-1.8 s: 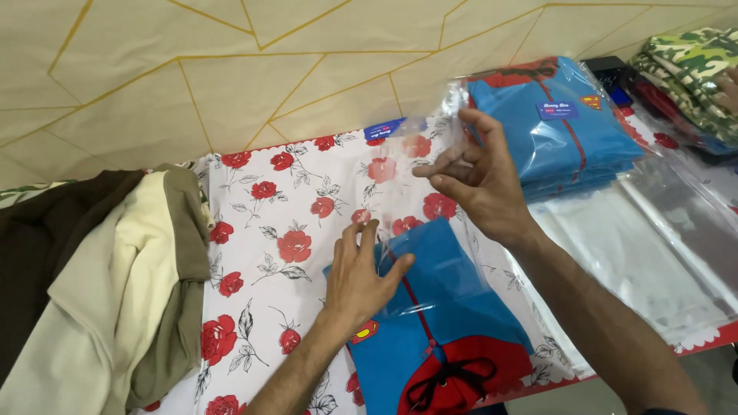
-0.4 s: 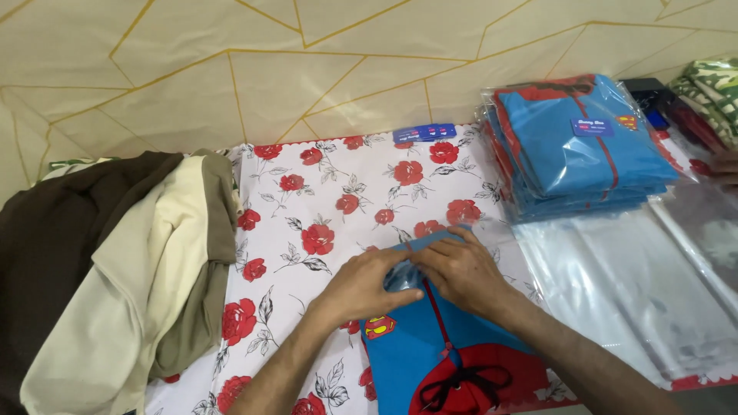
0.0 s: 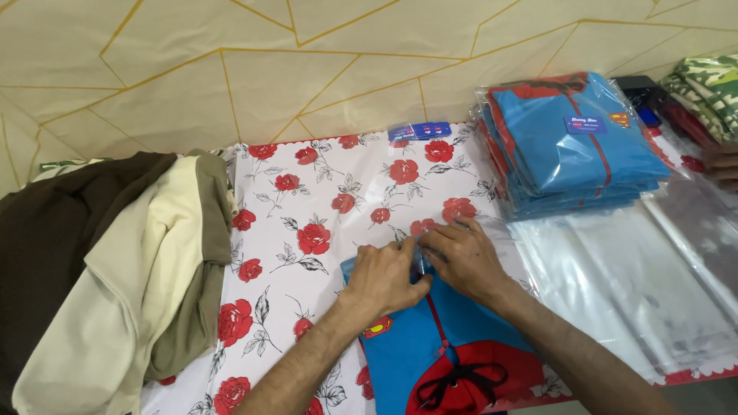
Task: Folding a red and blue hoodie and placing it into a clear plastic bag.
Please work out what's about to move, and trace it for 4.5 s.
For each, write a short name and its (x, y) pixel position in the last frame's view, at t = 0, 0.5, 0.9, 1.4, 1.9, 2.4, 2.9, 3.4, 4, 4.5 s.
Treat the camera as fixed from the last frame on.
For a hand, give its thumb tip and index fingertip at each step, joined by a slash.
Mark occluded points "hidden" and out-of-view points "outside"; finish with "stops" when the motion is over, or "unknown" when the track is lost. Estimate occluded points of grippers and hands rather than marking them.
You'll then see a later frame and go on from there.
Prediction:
red and blue Superman hoodie: (444, 334) (444, 334) (444, 334) (448, 337) (451, 339) (456, 334) (458, 333) (476, 326) (497, 328) (490, 328)
clear plastic bag: (398, 213) (381, 192) (369, 185) (356, 204) (356, 204) (356, 204) (356, 204) (356, 204) (359, 199) (360, 198)
left hand: (426, 279)/(412, 248) (404, 242)/(393, 226) (377, 236)/(368, 214) (380, 318)/(360, 291) (411, 336)/(390, 301) (434, 329)/(431, 300) (449, 337)/(454, 310) (411, 277)/(415, 279) (385, 253)/(384, 257) (401, 243)/(387, 247)
right hand: (425, 251)/(420, 243) (395, 332)/(399, 275) (411, 361)/(407, 296) (471, 297)/(498, 259) (467, 298)/(489, 287) (433, 358)/(445, 304) (424, 359)/(451, 318) (474, 329)/(468, 311) (503, 343)/(496, 327) (499, 352)/(492, 337)

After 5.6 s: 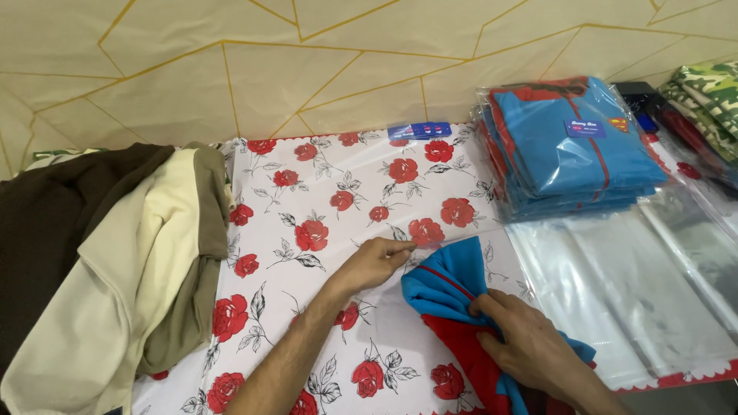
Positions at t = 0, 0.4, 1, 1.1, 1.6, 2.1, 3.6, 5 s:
red and blue Superman hoodie: (479, 320) (476, 323) (472, 324) (472, 322) (481, 306) (485, 301) (474, 306) (441, 284)
clear plastic bag: (363, 198) (366, 201) (366, 201) (366, 201) (366, 201) (366, 202) (377, 213) (377, 216)
left hand: (409, 252)/(417, 245) (425, 262)/(438, 241) (424, 272)/(434, 242) (419, 260)/(433, 242) (422, 258)/(434, 234) (428, 257)/(435, 231) (402, 304)/(409, 272) (397, 303)/(397, 271)
right hand: (484, 335)/(473, 320) (478, 336)/(466, 324) (474, 331)/(458, 321) (476, 330)/(460, 318) (476, 316)/(465, 302) (472, 312)/(464, 291) (434, 366)/(423, 311) (432, 323)/(422, 277)

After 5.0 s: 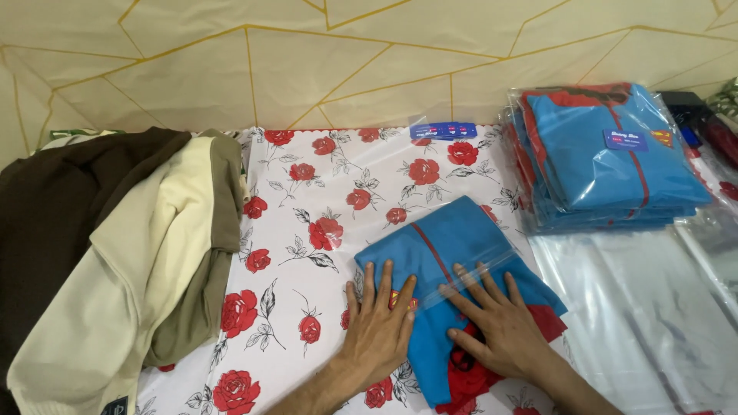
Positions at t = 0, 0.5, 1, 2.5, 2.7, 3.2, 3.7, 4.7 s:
red and blue Superman hoodie: (459, 294) (436, 272) (421, 248) (419, 249) (418, 243) (411, 223) (407, 211) (402, 203)
clear plastic bag: (398, 219) (400, 219) (402, 219) (414, 248) stops
left hand: (412, 311)/(414, 277) (413, 314)/(416, 277) (412, 313)/(417, 276) (425, 326)/(413, 276) (426, 325)/(410, 275) (422, 325)/(410, 278) (421, 326)/(411, 279) (415, 322)/(407, 281)
right hand: (448, 334)/(440, 285) (432, 305)/(422, 264) (417, 277)/(406, 240) (410, 283)/(407, 241) (407, 276)/(403, 238) (396, 246)/(395, 211) (389, 231)/(389, 198) (389, 228)/(399, 192)

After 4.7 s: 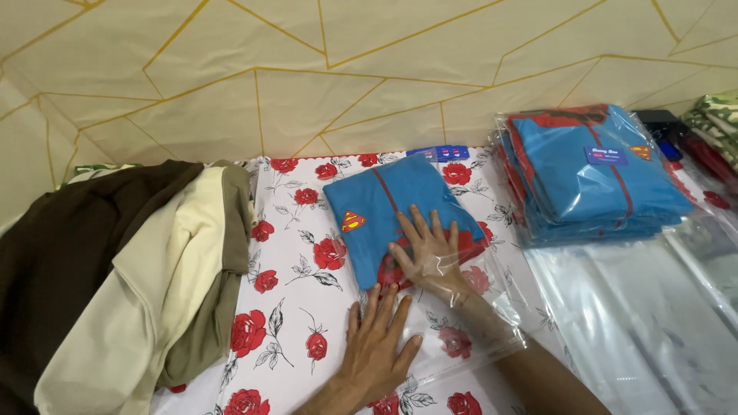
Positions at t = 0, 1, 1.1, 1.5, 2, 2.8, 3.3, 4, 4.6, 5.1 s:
blue label card: hidden hidden hidden hidden hidden hidden (423, 155) (437, 154) (507, 242) (494, 323)
left hand: (418, 335)/(409, 296) (404, 207)/(392, 185) (404, 205)/(391, 182) (454, 184)/(444, 168) (452, 196)/(441, 180) (438, 201)/(429, 176) (423, 226)/(409, 201) (420, 223)/(410, 198) (448, 399)/(436, 341) (428, 328)/(417, 333)
right hand: (390, 246)/(399, 212) (429, 262)/(434, 229) (431, 264)/(434, 232) (499, 381)/(494, 377) (487, 252)/(492, 251) (480, 203)/(479, 202) (427, 153)/(444, 155) (450, 150)/(456, 147) (524, 243)/(527, 235) (518, 318)/(510, 308)

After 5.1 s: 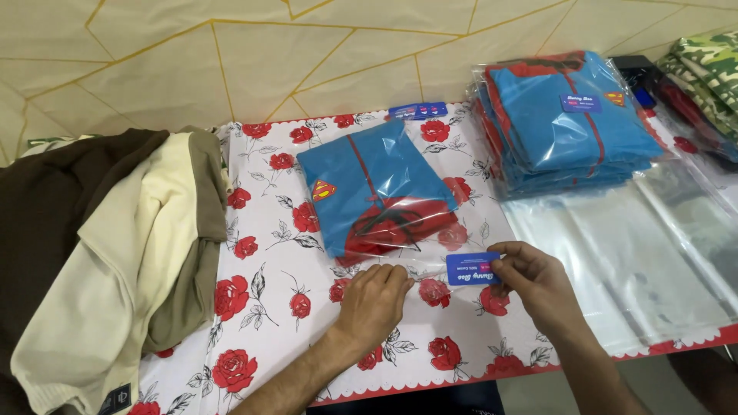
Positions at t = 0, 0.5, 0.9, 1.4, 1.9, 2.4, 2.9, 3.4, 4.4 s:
blue label card: (473, 270) (427, 273) (387, 212) (377, 186) (366, 169) (362, 159) (358, 153) (359, 156) (364, 155)
left hand: (409, 279)/(399, 284) (413, 273)/(408, 279) (420, 283)/(415, 286) (419, 288)/(411, 293) (419, 299)/(414, 302) (400, 284)/(402, 257) (380, 244)/(354, 212) (378, 244)/(354, 212) (375, 245)/(349, 215)
right hand: (495, 263)/(487, 255) (444, 273)/(444, 260) (400, 222)/(395, 210) (379, 205)/(389, 179) (359, 195)/(361, 175) (361, 202)/(362, 171) (357, 201)/(363, 165) (357, 198)/(363, 166) (365, 200)/(366, 168)

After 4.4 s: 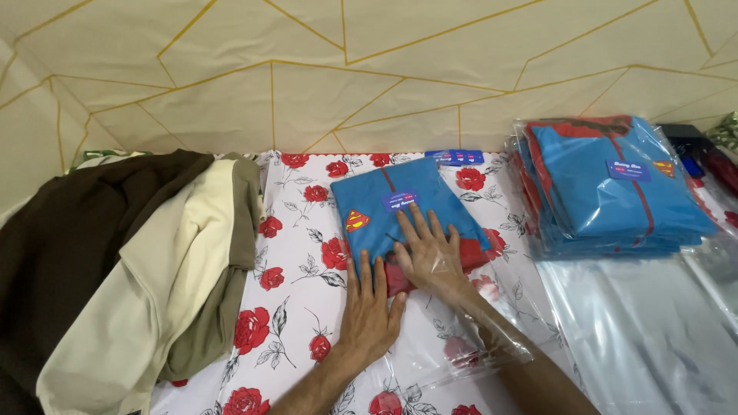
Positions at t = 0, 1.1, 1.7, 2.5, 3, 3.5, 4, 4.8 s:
red and blue Superman hoodie: (405, 226) (405, 226) (405, 226) (405, 226) (405, 226) (405, 226) (413, 225) (417, 242)
clear plastic bag: (421, 267) (421, 267) (421, 267) (421, 267) (421, 267) (421, 267) (425, 266) (429, 290)
blue label card: (400, 199) (405, 199) (405, 199) (405, 199) (405, 199) (405, 199) (407, 203) (409, 218)
left hand: (403, 294)/(379, 259) (404, 294)/(383, 259) (403, 270)/(393, 239) (410, 213)/(395, 192) (411, 213)/(395, 192) (423, 278)/(404, 239) (388, 287)/(355, 251) (367, 321)/(372, 310)
right hand: (396, 244)/(400, 212) (402, 247)/(411, 217) (484, 368)/(465, 330) (418, 222)/(421, 199) (418, 222)/(421, 198) (442, 253)/(444, 223) (471, 251)/(494, 220) (499, 301)/(492, 286)

